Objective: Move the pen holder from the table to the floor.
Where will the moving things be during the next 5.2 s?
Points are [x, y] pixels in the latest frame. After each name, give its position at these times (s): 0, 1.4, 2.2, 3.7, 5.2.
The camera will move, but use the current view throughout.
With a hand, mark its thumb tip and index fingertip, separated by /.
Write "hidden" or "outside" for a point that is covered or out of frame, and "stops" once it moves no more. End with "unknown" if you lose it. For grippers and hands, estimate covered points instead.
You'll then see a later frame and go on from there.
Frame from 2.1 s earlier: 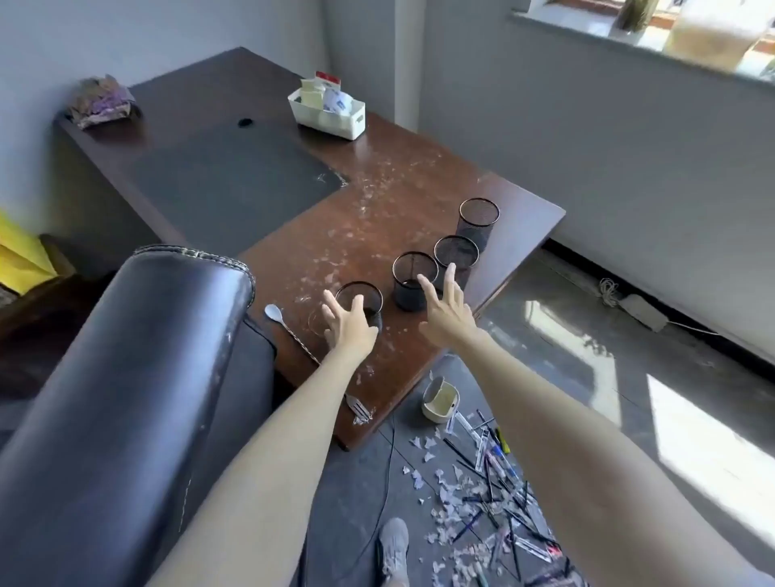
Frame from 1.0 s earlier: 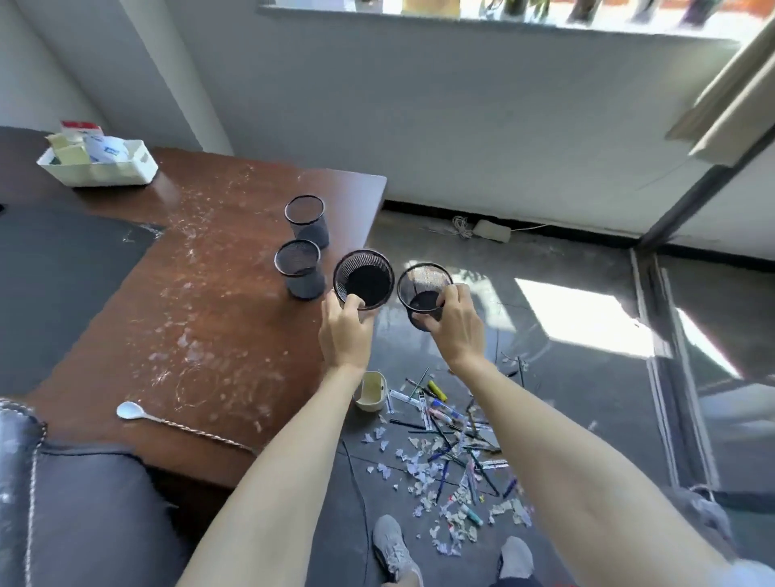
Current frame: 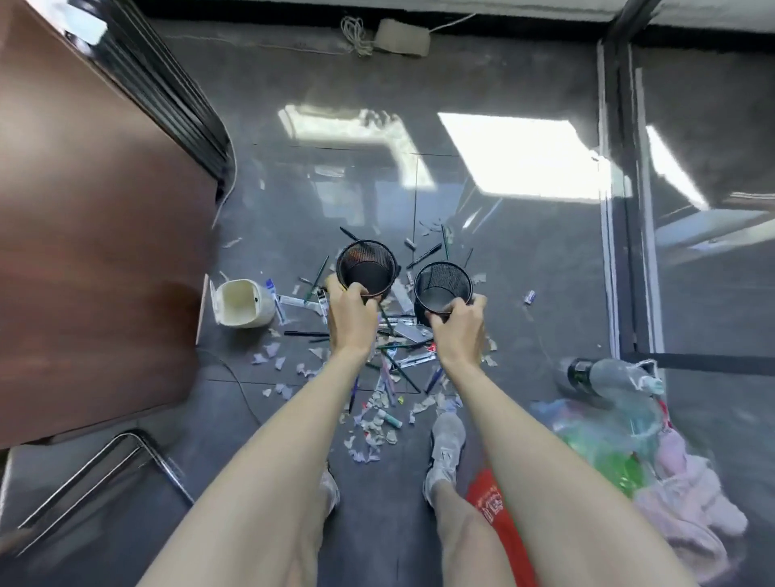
black mesh pen holder: [367, 269] [467, 247] [488, 250] hidden hidden
black mesh pen holder: [442, 290] [504, 249] [516, 260] hidden hidden
left hand: [368, 302]/[367, 303] [462, 260]/[463, 255] [483, 259]/[483, 256] outside outside
right hand: [434, 313]/[445, 317] [502, 260]/[502, 258] [521, 274]/[534, 259] outside outside

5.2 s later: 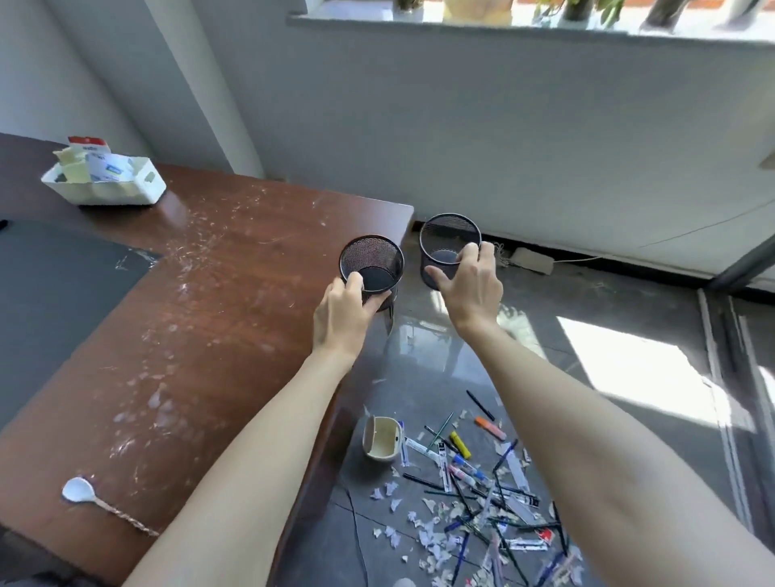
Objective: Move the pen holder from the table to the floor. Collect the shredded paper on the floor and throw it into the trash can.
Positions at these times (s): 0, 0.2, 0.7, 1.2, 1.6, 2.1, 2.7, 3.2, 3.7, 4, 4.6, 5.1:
black mesh pen holder: [372, 266] [464, 289] [616, 449] [626, 488] [634, 502] [628, 494] [629, 488] stops
black mesh pen holder: [449, 247] [570, 305] [702, 499] [671, 539] [683, 542] [679, 546] [679, 546] [679, 546] [663, 528] [654, 521] [645, 518] [645, 518]
small blue and white eraser: hidden hidden hidden [652, 513] [652, 513] [652, 513] [652, 511] [613, 515] [576, 519] stops
left hand: [383, 290]/[357, 289] [486, 315]/[463, 317] [628, 473]/[624, 476] [619, 501]/[613, 500] [627, 511]/[621, 512] [626, 507]/[619, 505] [622, 499]/[625, 487] [590, 489]/[593, 486] [572, 503]/[574, 501] [552, 486]/[554, 479] [457, 480]/[460, 469] [466, 470]/[478, 460]
right hand: [430, 266]/[461, 264] [545, 316]/[576, 317] [681, 497]/[704, 512] [656, 535]/[669, 547] [670, 542]/[679, 550] [668, 551]/[693, 550] [632, 521]/[642, 505] [619, 528]/[613, 521] [656, 539]/[657, 534] [619, 526]/[635, 514] [510, 502]/[512, 479] [491, 485]/[493, 472]

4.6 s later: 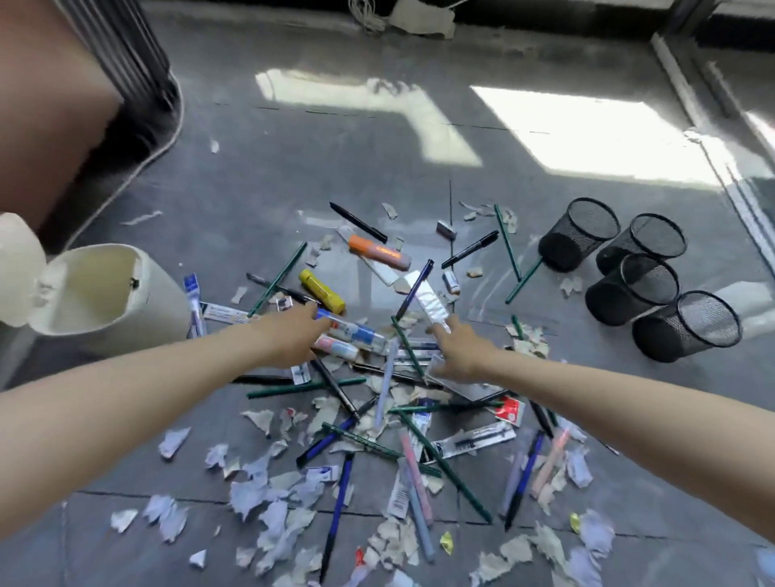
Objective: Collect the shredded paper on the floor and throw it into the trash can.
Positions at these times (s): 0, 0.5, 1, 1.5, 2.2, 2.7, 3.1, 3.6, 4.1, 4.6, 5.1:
yellow glue stick: [322, 292] [322, 283] [348, 275] [346, 267] [343, 267] [330, 243] [331, 241] [331, 241] [331, 241] [331, 241] [326, 258]
clear glue tube with blue cap: [351, 330] [361, 335] [336, 315] [326, 286] [329, 285] [313, 250] [293, 254] stops
pink and white glue tube: [337, 347] [347, 349] [330, 327] hidden hidden hidden [254, 273] stops
white refill packet with black top: [297, 348] [297, 348] [297, 348] [297, 348] [297, 348] [297, 348] [297, 348] [299, 348] [313, 313] [323, 277] [303, 284]
black pen: [335, 387] [335, 387] [335, 387] [335, 387] [335, 387] [335, 387] [335, 387] [335, 387] [320, 317] [326, 283] [317, 289]
left hand: [311, 349]/[319, 330] [333, 330]/[357, 306] [316, 319]/[326, 299] [326, 302]/[321, 284] [334, 300]/[327, 284] [317, 265]/[305, 244] [297, 338]/[285, 315] [305, 363]/[296, 336] [316, 340]/[311, 330] [303, 277]/[312, 251] [298, 285]/[309, 255]
right hand: [430, 365]/[428, 324] [388, 344]/[390, 323] [400, 320]/[399, 303] [335, 323]/[355, 294] [378, 285]/[368, 281] [331, 319]/[331, 290] [305, 342]/[304, 315] [370, 324]/[354, 308] [347, 352]/[350, 344] [352, 286]/[349, 273] [343, 256]/[326, 247]

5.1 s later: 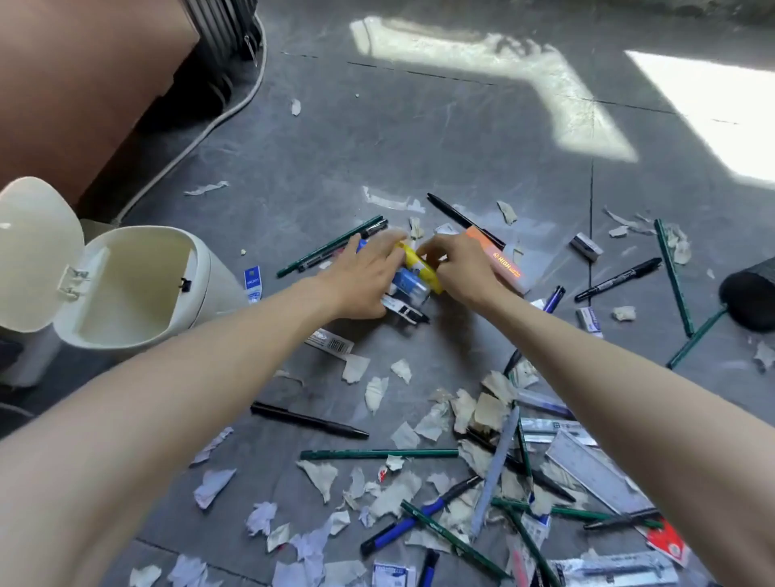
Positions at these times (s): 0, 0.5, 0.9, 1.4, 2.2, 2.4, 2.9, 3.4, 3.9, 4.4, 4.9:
yellow glue stick: [420, 266] [415, 272] [408, 212] [395, 214] [406, 217] [383, 213] stops
clear glue tube with blue cap: [406, 282] [394, 279] [376, 231] [348, 250] stops
orange highlighter: [496, 258] [496, 258] [492, 248] [493, 247] [420, 263] stops
white refill packet with black top: [397, 307] [405, 277] [412, 251] [362, 292] stops
black pen: [412, 315] [405, 299] [412, 242] [391, 251] [360, 264] stops
left hand: [380, 297]/[398, 259] [370, 295]/[396, 252] [411, 265]/[405, 189] [440, 256]/[439, 214] [400, 209]/[393, 198] [414, 209]/[405, 210] [484, 295]/[485, 285] [456, 308]/[443, 277] [342, 329]/[353, 312] [418, 316]/[421, 281] [316, 353]/[293, 319]
right hand: [443, 267]/[420, 251] [450, 267]/[427, 241] [487, 308]/[471, 278] [492, 257]/[496, 239] [423, 248]/[431, 234] [496, 243]/[495, 213] [528, 257]/[505, 217] [450, 325]/[458, 292] [428, 326]/[420, 302] [457, 369]/[452, 370] [353, 331]/[342, 298]

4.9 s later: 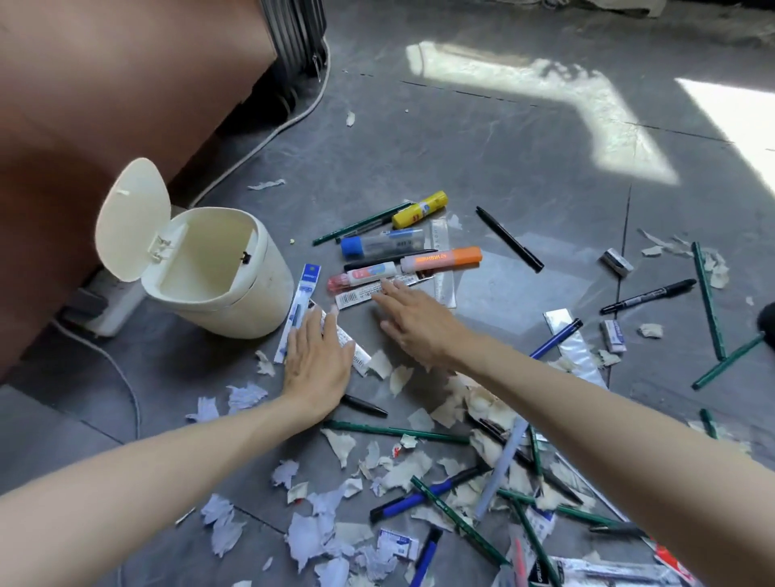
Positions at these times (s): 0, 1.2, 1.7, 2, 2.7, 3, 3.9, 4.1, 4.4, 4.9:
white refill packet with black top: [350, 346] [325, 335] [360, 244] stops
white refill packet with blue top: [298, 312] [289, 322] [380, 312] [372, 311] stops
black capped pen: [363, 405] [363, 405] [363, 405] [363, 405] [331, 398] [364, 353] stops
green pencil: [395, 431] [395, 431] [395, 431] [395, 431] [395, 431] [395, 431] [429, 423] [420, 442] [424, 365] [425, 371]
handful of shredded paper: hidden hidden hidden [384, 465] [377, 461] [354, 488] [419, 489] [412, 483] [385, 476] [357, 473]
left hand: [347, 336]/[330, 304] [282, 345]/[267, 346] [338, 276]/[349, 270] [302, 362]/[288, 341] [266, 411]/[266, 366] [328, 475]/[309, 419] [410, 467]/[408, 447] [376, 468]/[377, 469] [343, 420]/[357, 416] [343, 454]/[337, 447]
right hand: [383, 318]/[376, 289] [352, 362]/[368, 357] [395, 256]/[390, 279] [418, 343]/[436, 310] [372, 411]/[376, 365] [394, 456]/[426, 396] [448, 428]/[432, 398] [470, 402]/[458, 394] [506, 340]/[489, 341] [369, 468]/[386, 442]

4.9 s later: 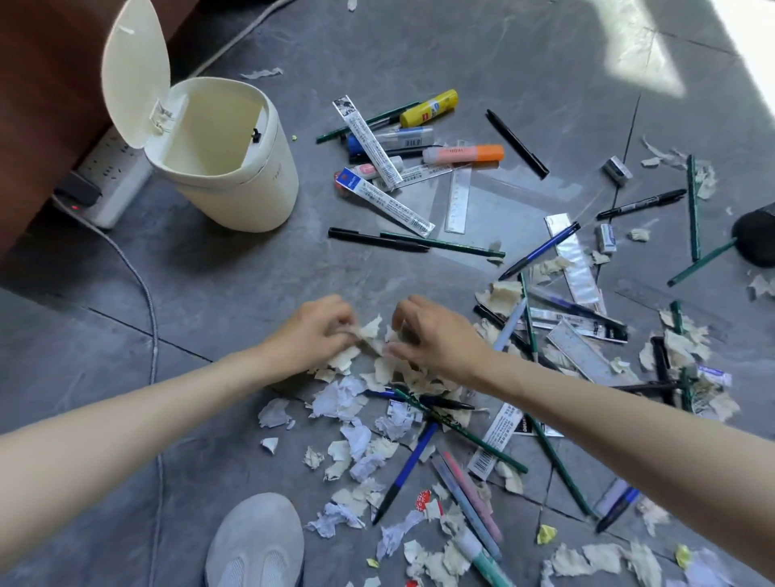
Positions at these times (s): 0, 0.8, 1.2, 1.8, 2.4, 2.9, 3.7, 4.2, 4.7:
handful of shredded paper: [367, 357] [349, 352] [374, 341] [362, 362] [365, 361] [382, 345] [324, 211] [230, 71] [237, 117]
left hand: [357, 336]/[351, 331] [325, 367]/[303, 335] [327, 290]/[311, 257] [281, 350]/[262, 318] [314, 309]/[299, 272] [387, 371]/[370, 310] [321, 171]/[321, 187] [219, 43]/[235, 55] [236, 118]/[243, 101]
right hand: [384, 345]/[397, 325] [410, 366]/[396, 334] [455, 355]/[441, 320] [373, 321]/[361, 319] [428, 348]/[411, 316] [410, 367]/[403, 306] [308, 254]/[284, 214] [223, 113]/[214, 88] [244, 127]/[224, 102]

